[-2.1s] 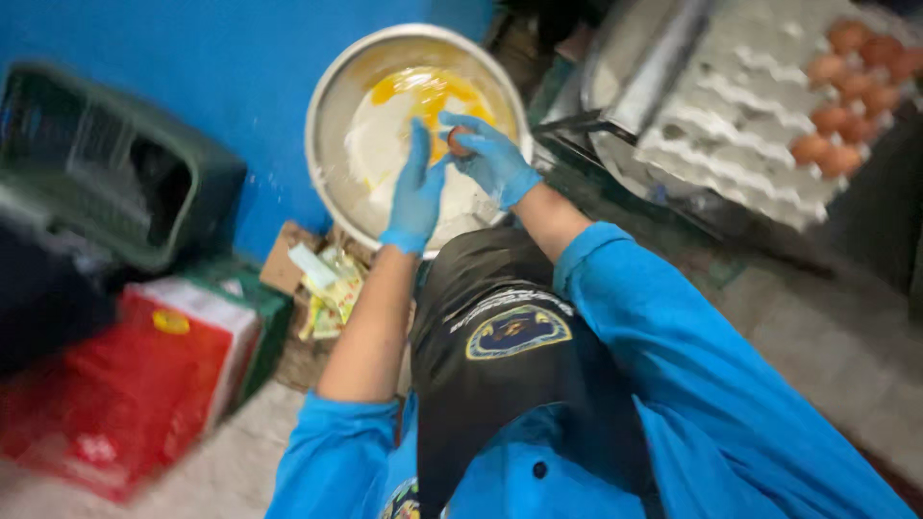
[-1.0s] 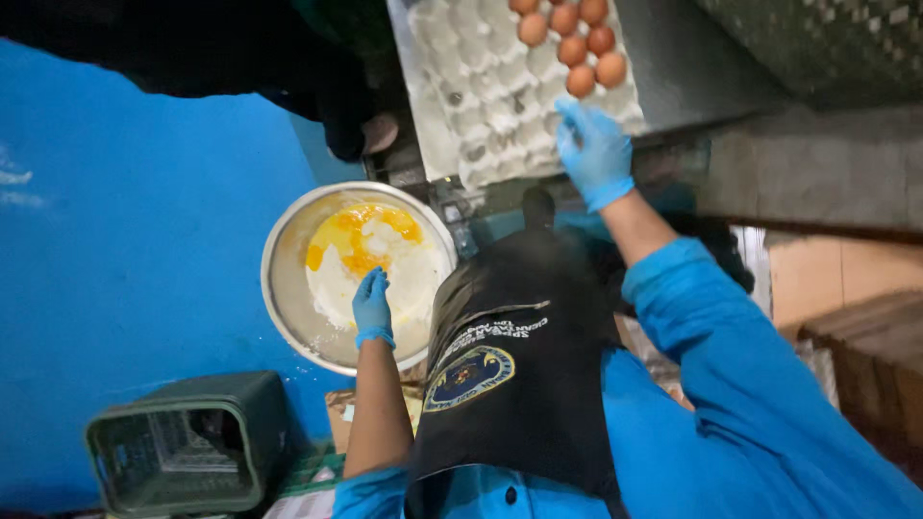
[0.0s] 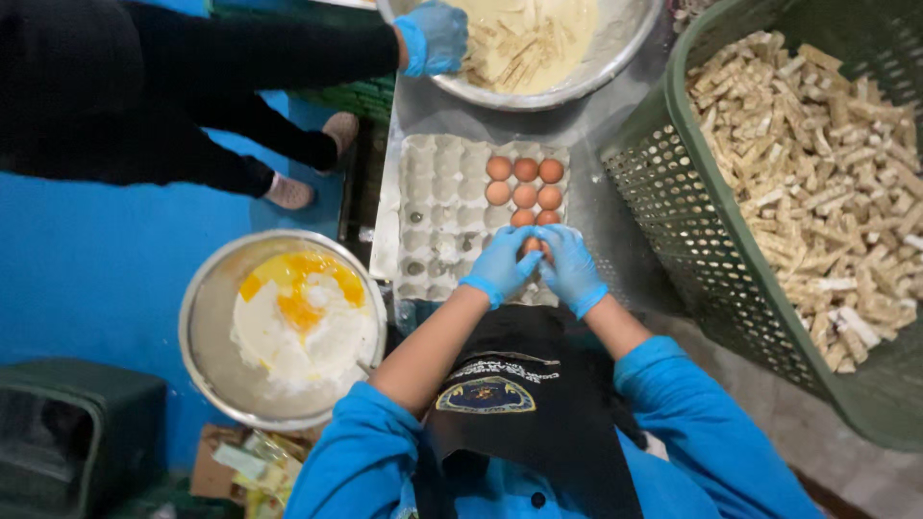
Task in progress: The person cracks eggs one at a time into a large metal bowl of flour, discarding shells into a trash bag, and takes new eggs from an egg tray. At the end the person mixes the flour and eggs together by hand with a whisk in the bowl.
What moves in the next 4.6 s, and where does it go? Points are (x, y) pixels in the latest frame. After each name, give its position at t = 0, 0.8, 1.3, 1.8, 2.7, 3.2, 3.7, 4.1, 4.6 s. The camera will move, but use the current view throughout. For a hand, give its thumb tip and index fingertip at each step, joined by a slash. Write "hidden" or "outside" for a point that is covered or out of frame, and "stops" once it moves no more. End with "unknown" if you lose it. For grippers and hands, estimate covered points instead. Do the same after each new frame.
brown egg: (532, 248) (409, 316) (369, 363) (321, 395) hidden hidden hidden (205, 395) (273, 404)
brown egg: hidden (535, 241) (352, 251) (312, 283) (159, 392) (152, 392) (123, 391) (207, 333) (538, 417)
left hand: (540, 256)/(537, 231) (402, 296)/(416, 290) (359, 339)/(370, 335) (311, 361)/(323, 352) (181, 379)/(180, 368) (177, 382)/(170, 366) (162, 376)/(138, 362) (193, 357)/(214, 343) (276, 380)/(283, 374)
right hand: (537, 260)/(537, 229) (546, 233)/(537, 213) (362, 255)/(351, 230) (318, 283)/(309, 264) (192, 377)/(152, 365) (187, 368)/(137, 374) (165, 381)/(110, 378) (208, 337)/(197, 307) (528, 402)/(555, 385)

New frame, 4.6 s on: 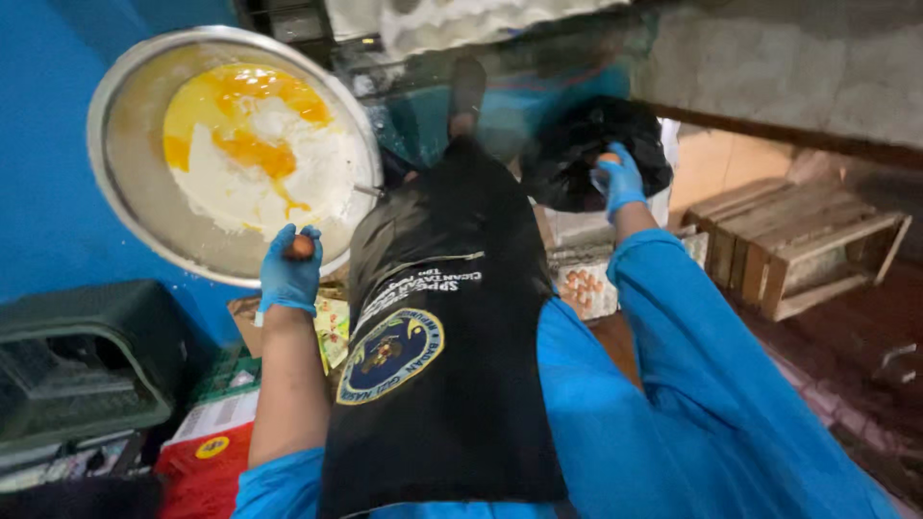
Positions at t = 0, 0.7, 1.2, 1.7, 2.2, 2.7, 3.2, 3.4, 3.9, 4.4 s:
brown egg: (300, 247) (369, 115) (323, 138) (277, 162) (271, 90) (258, 7) (277, 205) (219, 222) (157, 254) (152, 250)
left hand: (287, 221)/(290, 213) (310, 82)/(360, 65) (342, 120)/(355, 99) (276, 177)/(250, 152) (293, 208)/(286, 188) (309, 195)/(301, 176) (263, 224)/(246, 199) (221, 223)/(190, 210) (162, 234)/(124, 219) (156, 242)/(106, 225)
right hand: (590, 148)/(613, 120) (370, 134)/(328, 91) outside (281, 168)/(262, 157) (284, 100)/(233, 82) (258, 31)/(213, 3) (288, 210)/(269, 194) (236, 220)/(200, 211) (173, 259)/(97, 270) (177, 242)/(103, 259)

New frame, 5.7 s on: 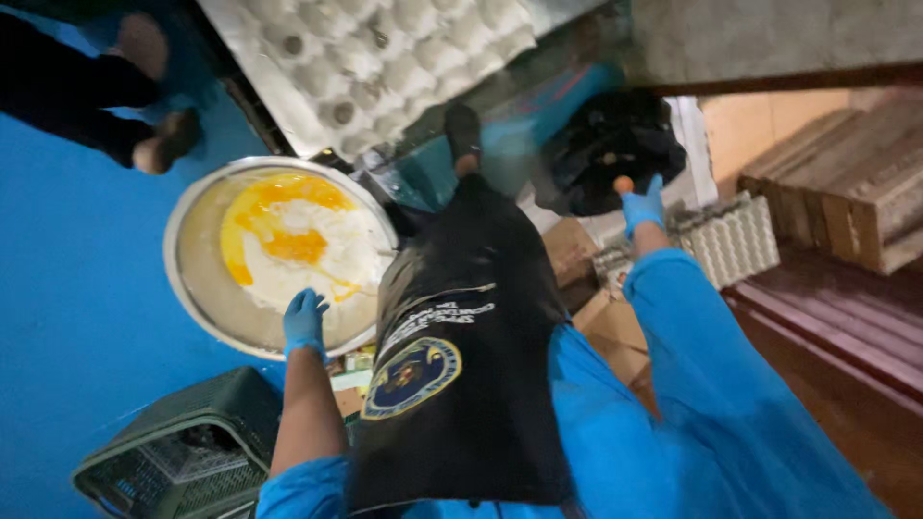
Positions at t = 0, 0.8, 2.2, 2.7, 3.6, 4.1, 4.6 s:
brown egg: hidden hidden outside (245, 82) (307, 315) (249, 359) (216, 376)
brown egg: outside outside outside (370, 203) hidden hidden hidden
left hand: (311, 274)/(312, 268) (357, 39)/(337, 19) outside (342, 185)/(352, 177) (322, 287)/(313, 271) (264, 320)/(267, 309) (227, 333)/(236, 323)
right hand: (610, 171)/(655, 150) outside outside (280, 76)/(230, 63) (322, 288)/(318, 282) (274, 317)/(243, 323) (244, 333)/(205, 354)

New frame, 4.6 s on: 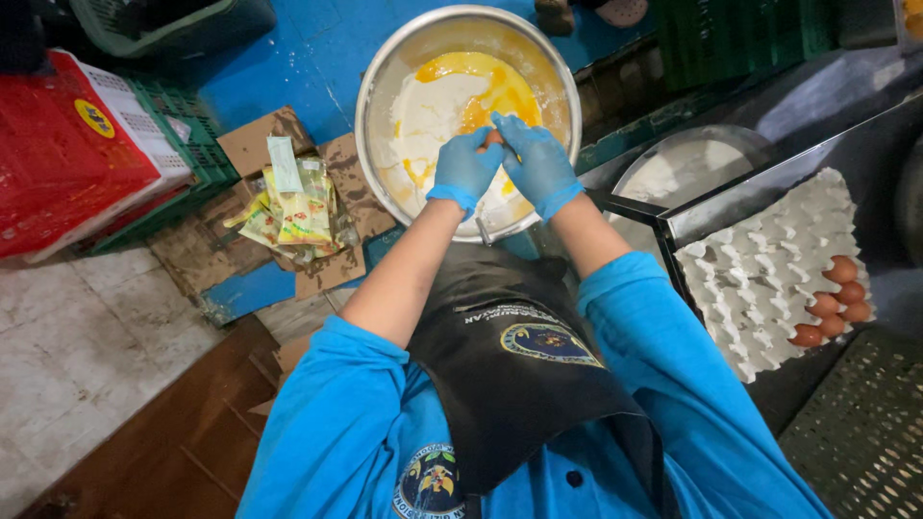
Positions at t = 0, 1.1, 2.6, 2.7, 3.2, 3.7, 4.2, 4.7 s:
brown egg: (495, 140) (491, 103) hidden hidden hidden hidden hidden hidden
brown egg: hidden hidden (570, 277) (590, 282) (688, 206) (663, 187) (536, 161) (513, 130)
left hand: (504, 136)/(499, 136) (491, 116)/(496, 82) (585, 274)/(583, 263) (606, 278)/(603, 264) (586, 234)/(587, 230) (584, 222)/(588, 211) (533, 153)/(538, 133) (512, 129)/(512, 115)
right hand: (501, 151)/(490, 113) (517, 120)/(507, 84) (576, 318)/(606, 300) (579, 298)/(609, 274) (677, 208)/(692, 183) (660, 178)/(665, 157) (530, 171)/(526, 146) (512, 140)/(514, 107)

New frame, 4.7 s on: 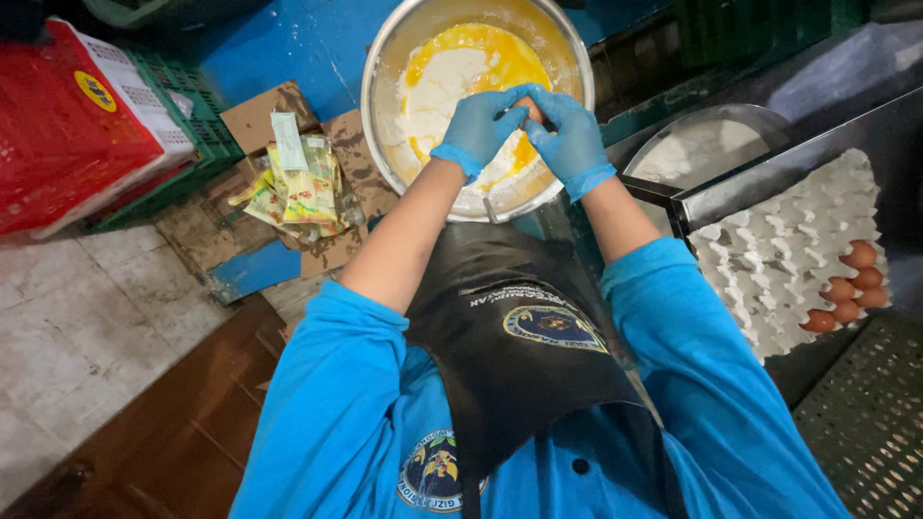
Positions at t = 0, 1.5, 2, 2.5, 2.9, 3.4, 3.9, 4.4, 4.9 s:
brown egg: (528, 111) (571, 297) (559, 384) hidden hidden hidden hidden hidden hidden
metal wire whisk: (487, 208) (487, 208) (487, 208) (493, 199) (524, 170) (516, 162) (523, 135) (546, 172) (536, 152)
left hand: (527, 110)/(526, 95) (468, 191)/(467, 178) (416, 237)/(415, 229) (442, 239)/(432, 227) (408, 169)/(385, 166) (404, 176)/(380, 180) (408, 175)/(383, 178) stops
right hand: (526, 122)/(529, 87) (571, 280)/(578, 278) (551, 382)/(553, 392) (500, 204)/(504, 187) (513, 159)/(518, 140) (505, 142)/(514, 138) (514, 124)/(518, 108) (536, 171)/(540, 149) (531, 135)/(537, 143)

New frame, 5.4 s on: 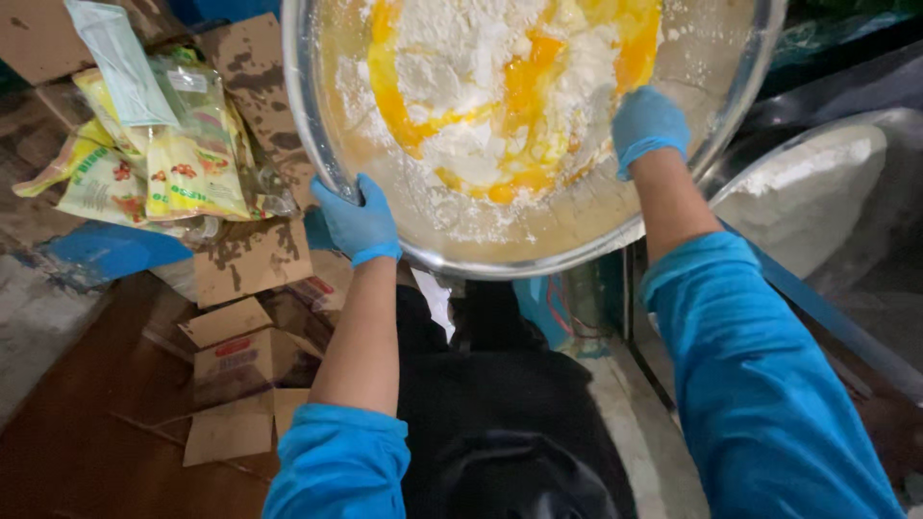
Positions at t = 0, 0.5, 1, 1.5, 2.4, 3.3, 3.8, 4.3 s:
metal wire whisk: (606, 108) (533, 149) (572, 225) (487, 259) (413, 249) (396, 234) (328, 136) (327, 143)
translucent plastic spoon: (657, 310) (657, 310) (657, 310) (657, 310) (649, 303) (661, 317) (633, 178) hidden
left hand: (362, 171)/(321, 166) (361, 170)/(319, 164) (354, 173)/(302, 170) (457, 284)/(452, 284) (466, 290)/(465, 273) (439, 274)/(442, 272) (362, 192)/(337, 169) (335, 167)/(281, 119)
right hand: (619, 92)/(625, 98) (547, 158)/(551, 160) (579, 250)/(597, 220) (504, 302)/(511, 282) (657, 293)/(653, 302) (654, 325)/(651, 322) (628, 233)/(637, 207) (559, 55)/(562, 45)

